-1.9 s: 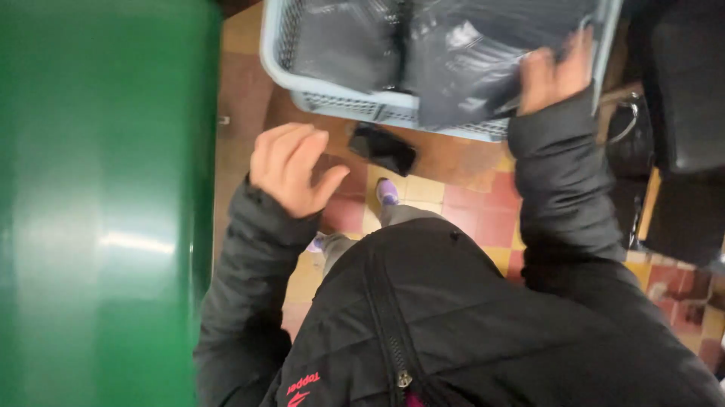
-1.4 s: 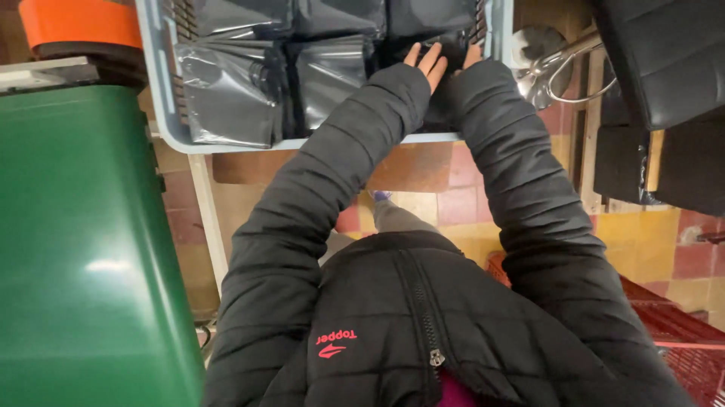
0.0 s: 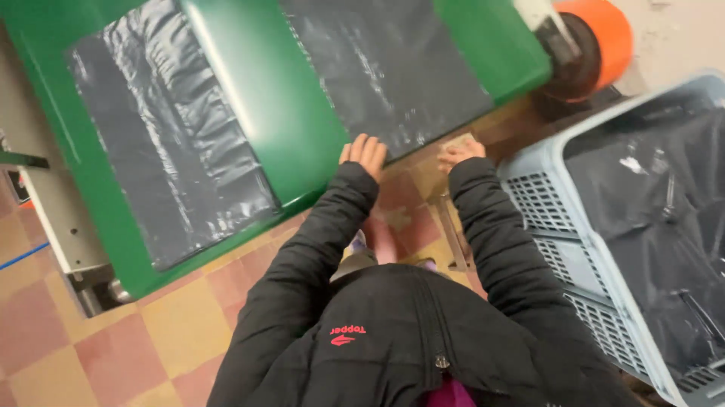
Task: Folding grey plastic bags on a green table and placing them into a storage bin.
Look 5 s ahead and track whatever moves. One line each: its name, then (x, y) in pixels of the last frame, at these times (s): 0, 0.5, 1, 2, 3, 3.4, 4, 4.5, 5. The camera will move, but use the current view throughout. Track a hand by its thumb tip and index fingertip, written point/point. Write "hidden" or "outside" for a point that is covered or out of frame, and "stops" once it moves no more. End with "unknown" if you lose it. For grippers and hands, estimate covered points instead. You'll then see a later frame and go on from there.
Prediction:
grey plastic bag: (383, 57) (356, 87) (361, 69) (366, 80) (405, 92) (401, 83) (421, 69) stops
grey plastic bag: (172, 133) (172, 133) (172, 133) (172, 133) (172, 133) (172, 133) (201, 161) (208, 137) (231, 110)
left hand: (374, 158)/(377, 142) (347, 151)/(348, 144) (283, 28)/(273, 29) (269, 92)/(309, 85) (369, 76)/(371, 93) (353, 91)/(337, 89) (243, 224)/(233, 211) (158, 206)/(153, 201) (128, 86)/(118, 88)
right hand: (465, 143)/(450, 149) (493, 107)/(472, 122) (394, 3)/outside (412, 61)/(404, 55) (427, 105)/(421, 113) (429, 82)/(439, 73) (256, 223)/(226, 191) (278, 142)/(263, 130) (200, 26)/(200, 14)

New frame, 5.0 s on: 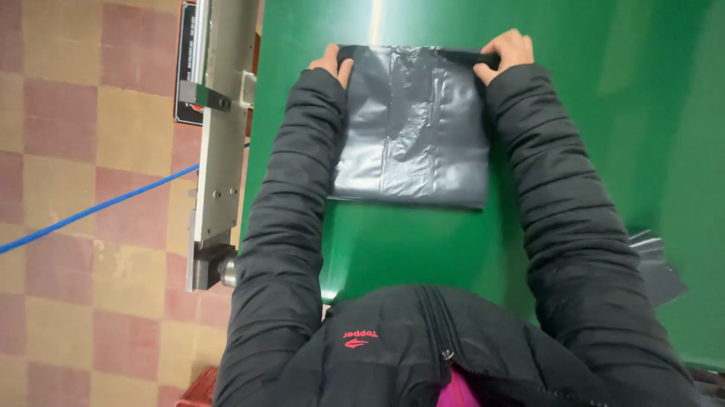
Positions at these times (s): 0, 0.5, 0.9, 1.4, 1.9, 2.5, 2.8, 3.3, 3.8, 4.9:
grey plastic bag: (657, 269) (657, 269) (657, 269) (657, 269) (657, 269) (657, 269) (626, 271) (614, 260) outside hidden
grey plastic bag: (412, 127) (413, 133) (402, 179) (423, 205) (449, 208) (635, 304) (658, 292) (650, 282) outside outside
left hand: (351, 63)/(338, 52) (371, 102)/(381, 102) (305, 156)/(319, 136) (356, 239)/(355, 234) (419, 196)/(407, 179) (588, 275)/(582, 263) (618, 240)/(603, 229) (615, 245)/(620, 216) outside outside
right hand: (478, 65)/(490, 56) (463, 87)/(460, 75) (450, 203)/(446, 199) (398, 245)/(385, 218) (453, 226)/(457, 211) (631, 286)/(672, 280) (676, 298)/(717, 306) (644, 277)/(703, 279) outside outside

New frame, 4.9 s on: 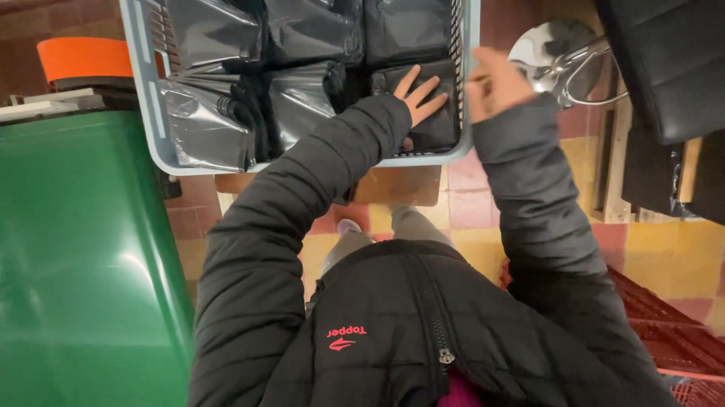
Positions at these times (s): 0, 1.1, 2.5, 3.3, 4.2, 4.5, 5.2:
grey plastic bag: (419, 107) (329, 181) hidden hidden hidden hidden hidden
grey plastic bag: hidden (58, 316) (80, 256) (65, 285) (82, 259) (92, 248) (85, 249)
left hand: (404, 145)/(444, 93) (209, 286)/(197, 299) (47, 306)/(49, 309) (92, 317)/(102, 285) (148, 285)/(150, 287) (91, 268)/(120, 260) (160, 393)/(131, 403)
right hand: (474, 83)/(481, 51) (208, 244)/(202, 236) (30, 217)/(37, 201) (5, 253)/outside (148, 275)/(132, 282) (119, 234)/(116, 234) (141, 348)/(138, 340)

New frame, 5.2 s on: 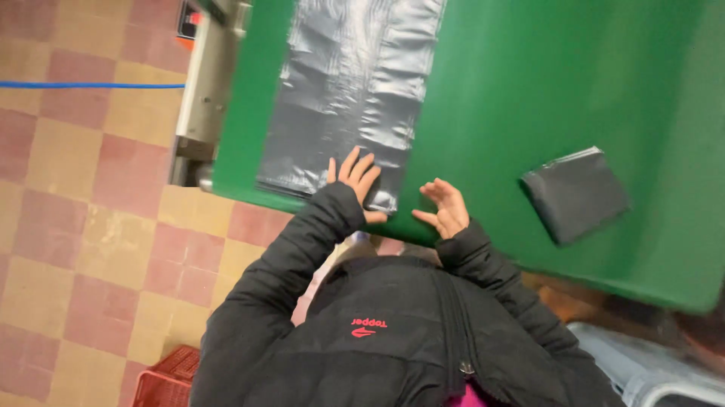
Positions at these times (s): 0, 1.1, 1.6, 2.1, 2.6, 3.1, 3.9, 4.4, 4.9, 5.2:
grey plastic bag: (575, 196) (575, 196) (575, 196) (575, 196) (575, 196) (575, 196) (575, 196) (563, 190) (559, 187) (556, 194)
grey plastic bag: (346, 96) (385, 93) (389, 85) (391, 88) (380, 111) (396, 153) (472, 163) (568, 188) (565, 186) (562, 195)
left hand: (384, 216)/(379, 166) (333, 39)/(329, 34) (344, 7)/(336, 1) (326, 44)/(359, 62) (327, 126)/(314, 92) (373, 140)/(372, 158) (445, 152)/(445, 140) (555, 161)/(547, 150) (565, 161)/(566, 134) (559, 164)/(550, 139)
right hand: (443, 208)/(441, 183) (454, 76)/(455, 50) (426, 42)/(449, 6) (433, 47)/(434, 37) (413, 136)/(408, 128) (377, 196)/(372, 186) (477, 185)/(498, 178) (596, 205)/(638, 208) (579, 208)/(618, 207) (575, 216)/(603, 221)

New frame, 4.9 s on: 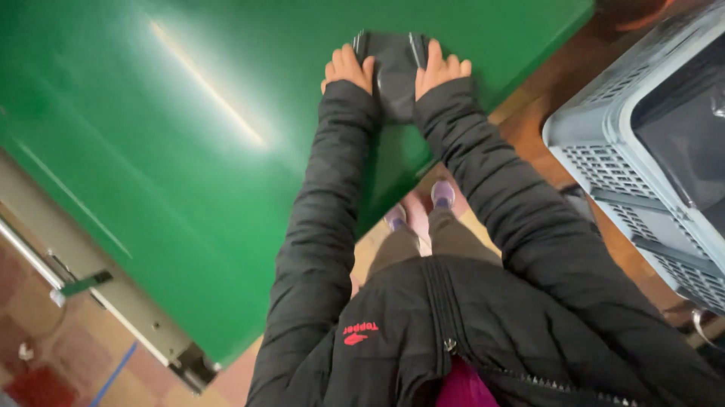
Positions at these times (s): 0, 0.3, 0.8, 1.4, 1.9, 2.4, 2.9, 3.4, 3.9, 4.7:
grey plastic bag: (393, 77) (401, 82) (706, 226) hidden hidden hidden hidden hidden hidden hidden
grey plastic bag: (393, 74) (403, 80) outside outside outside outside outside hidden hidden hidden
grey plastic bag: hidden hidden hidden hidden hidden (451, 111) (385, 105) (348, 133) (359, 77) (347, 80)
left hand: (372, 59)/(346, 45) (381, 58)/(353, 52) (709, 210)/outside outside outside (639, 251)/(657, 225) (399, 186)/(395, 169) (402, 226)/(404, 214) (278, 94)/(269, 94) (347, 113)/(339, 93)
right hand: (421, 72)/(438, 39) (420, 86)/(438, 65) outside outside outside (693, 267)/(691, 255) (507, 93)/(492, 91) (560, 91)/(528, 92) outside (345, 2)/outside

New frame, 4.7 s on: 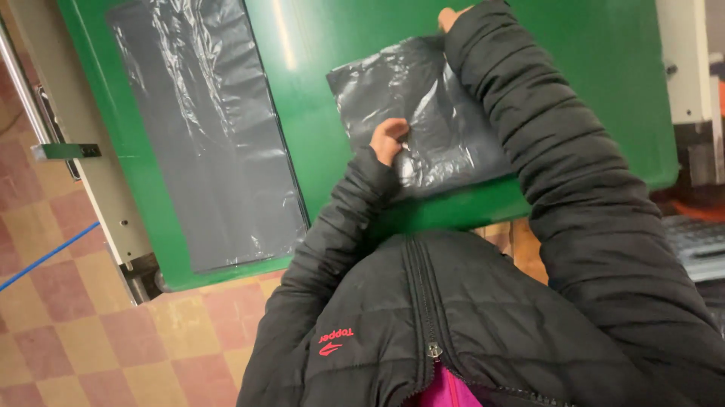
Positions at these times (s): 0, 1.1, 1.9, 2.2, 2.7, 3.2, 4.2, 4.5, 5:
grey plastic bag: (417, 115) (475, 167) (468, 158) stops
grey plastic bag: (210, 130) (210, 130) (210, 130) (210, 130) (236, 154) (280, 110) (275, 126) (281, 143) (270, 157)
left hand: (400, 142)/(403, 120) (446, 212)/(443, 206) (363, 206)/(342, 180) (290, 268)/(266, 234) (241, 285)/(232, 266) (168, 96)/(164, 90) (179, 123)/(215, 110) (176, 155)/(200, 138) (221, 210)/(213, 199)
right hand: (453, 36)/(456, 26) (436, 221)/(422, 201) (479, 191)/(488, 178) (318, 248)/(303, 209) (319, 251)/(312, 242) (282, 57)/(281, 41) (247, 102)/(240, 96) (281, 170)/(269, 170) (280, 195)/(261, 183)

